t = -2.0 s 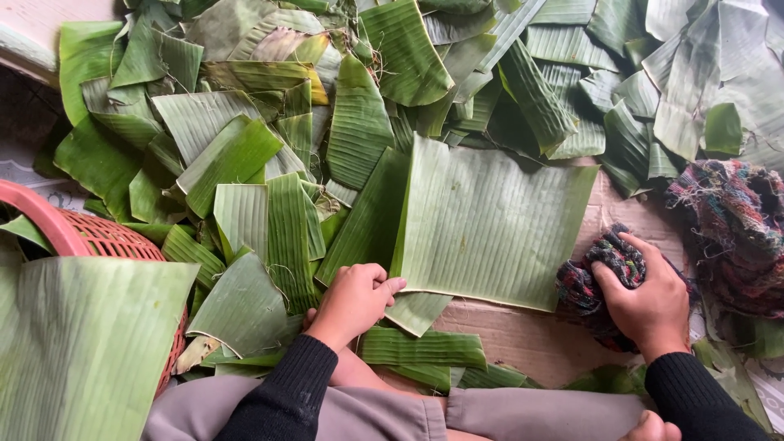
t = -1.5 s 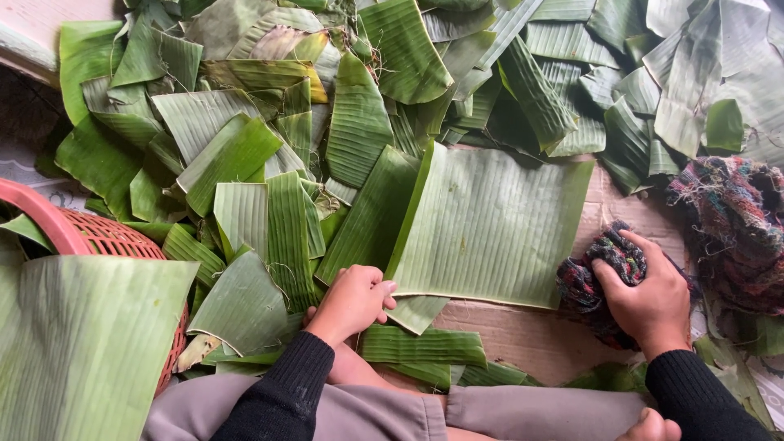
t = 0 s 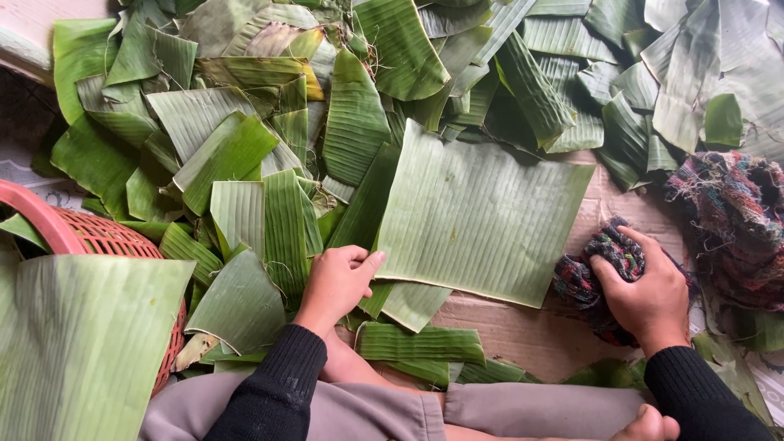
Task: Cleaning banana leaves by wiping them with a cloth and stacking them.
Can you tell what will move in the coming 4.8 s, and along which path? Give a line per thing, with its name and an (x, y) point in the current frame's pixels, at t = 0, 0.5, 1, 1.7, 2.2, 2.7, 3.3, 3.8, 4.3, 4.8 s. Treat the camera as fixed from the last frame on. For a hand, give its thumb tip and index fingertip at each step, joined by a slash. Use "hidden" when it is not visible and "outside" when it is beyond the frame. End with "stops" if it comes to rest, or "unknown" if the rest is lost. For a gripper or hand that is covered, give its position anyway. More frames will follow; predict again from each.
left hand: (380, 259)/(376, 272) (377, 265)/(375, 272) (373, 266)/(377, 282) (374, 268)/(375, 284) (397, 299)/(375, 312) (377, 286)/(372, 301) (374, 268)/(372, 287) (374, 272)/(374, 287) stops

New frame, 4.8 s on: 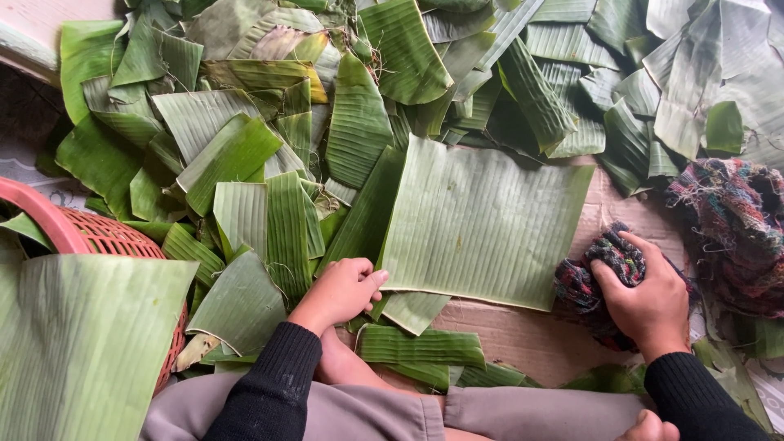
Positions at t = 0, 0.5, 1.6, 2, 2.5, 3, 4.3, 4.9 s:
pale green rectangular banana leaf piece: (483, 224) (485, 226) (489, 229) (487, 240) (486, 245) (481, 244) stops
left hand: (380, 276)/(375, 293) (381, 277)/(374, 298) (391, 264)/(375, 285) (391, 263)/(377, 273) (379, 264)/(371, 280) (367, 259)/(365, 268) (371, 253)/(369, 267) (372, 251)/(363, 276)

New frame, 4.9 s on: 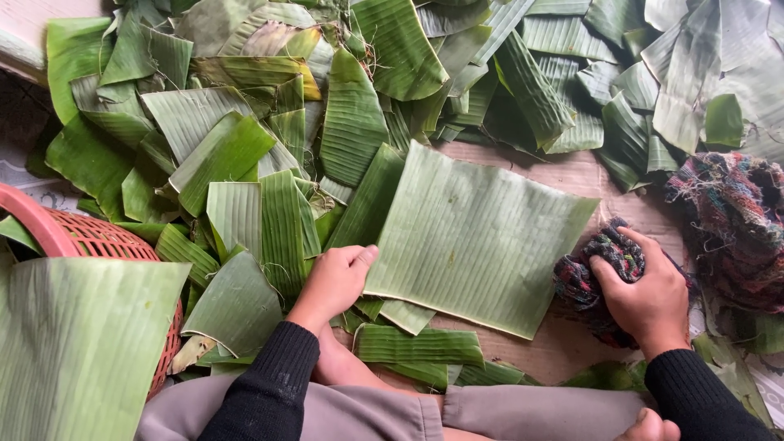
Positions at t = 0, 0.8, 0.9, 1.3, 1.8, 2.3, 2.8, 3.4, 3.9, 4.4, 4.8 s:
left hand: (370, 251)/(361, 276) (384, 275)/(370, 275) (386, 277)/(367, 271) (384, 264)/(359, 291) (382, 257)/(362, 288) (382, 258)/(369, 283) (382, 256)/(364, 291) (383, 268)/(360, 291) (375, 268)/(359, 293) (377, 303)/(361, 316) (379, 300)/(361, 315)

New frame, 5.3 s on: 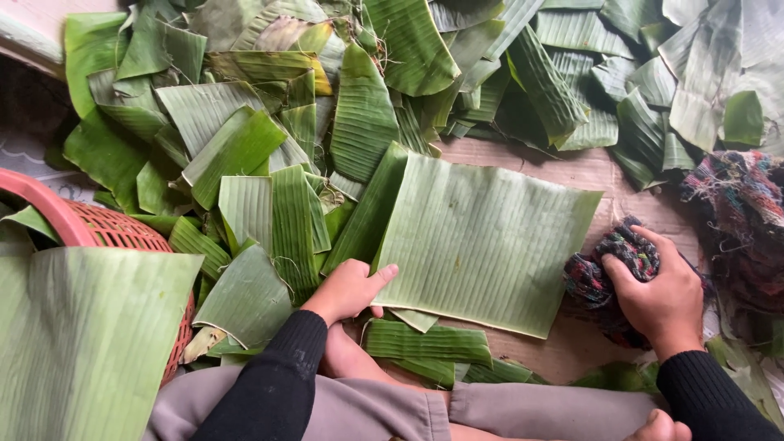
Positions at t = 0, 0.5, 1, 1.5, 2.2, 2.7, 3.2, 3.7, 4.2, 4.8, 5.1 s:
pale green rectangular banana leaf piece: (484, 244) (486, 240) (489, 228) (488, 222) (492, 220) (494, 221) (494, 219) (498, 216) (502, 216) (502, 219) (500, 221)
left hand: (391, 271)/(371, 300) (394, 260)/(374, 293) (389, 252)/(391, 277) (396, 253)/(394, 278) (395, 248)/(393, 275) (398, 244)/(391, 273) (388, 236)/(382, 268) (390, 262)/(386, 281) (402, 259)/(392, 275) (412, 263)/(393, 272) (408, 260)/(379, 277)

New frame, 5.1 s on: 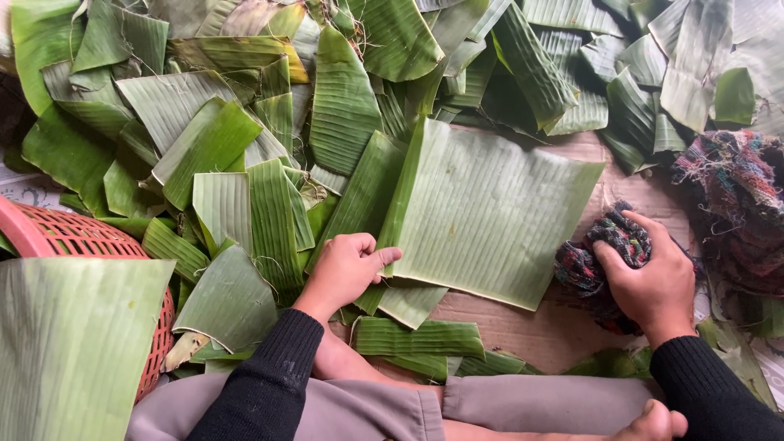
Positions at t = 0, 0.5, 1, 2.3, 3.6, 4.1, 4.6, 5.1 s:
left hand: (397, 256)/(367, 275) (375, 250)/(379, 262) (385, 249)/(375, 257) (394, 239)/(377, 272) (384, 248)/(385, 255) (384, 256)/(375, 279) (388, 251)/(376, 259) (394, 260)/(376, 261)

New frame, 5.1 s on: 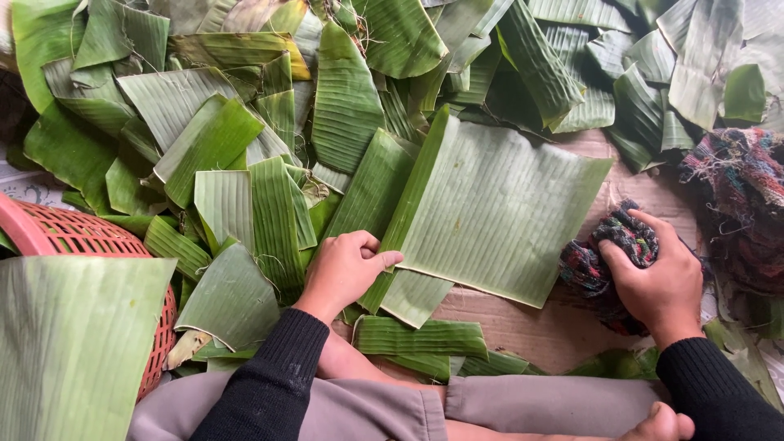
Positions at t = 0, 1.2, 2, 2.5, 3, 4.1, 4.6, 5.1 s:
pale green rectangular banana leaf piece: (497, 209) (492, 207) (478, 212) (492, 218) (496, 216) (494, 217) (496, 214) (490, 217)
left hand: (395, 259)/(377, 260) (383, 245)/(365, 229) (369, 227)/(369, 226) (395, 256)/(388, 257) (398, 255)/(386, 257) (388, 246)/(380, 255) (394, 244)/(379, 247) (394, 257)/(378, 254)

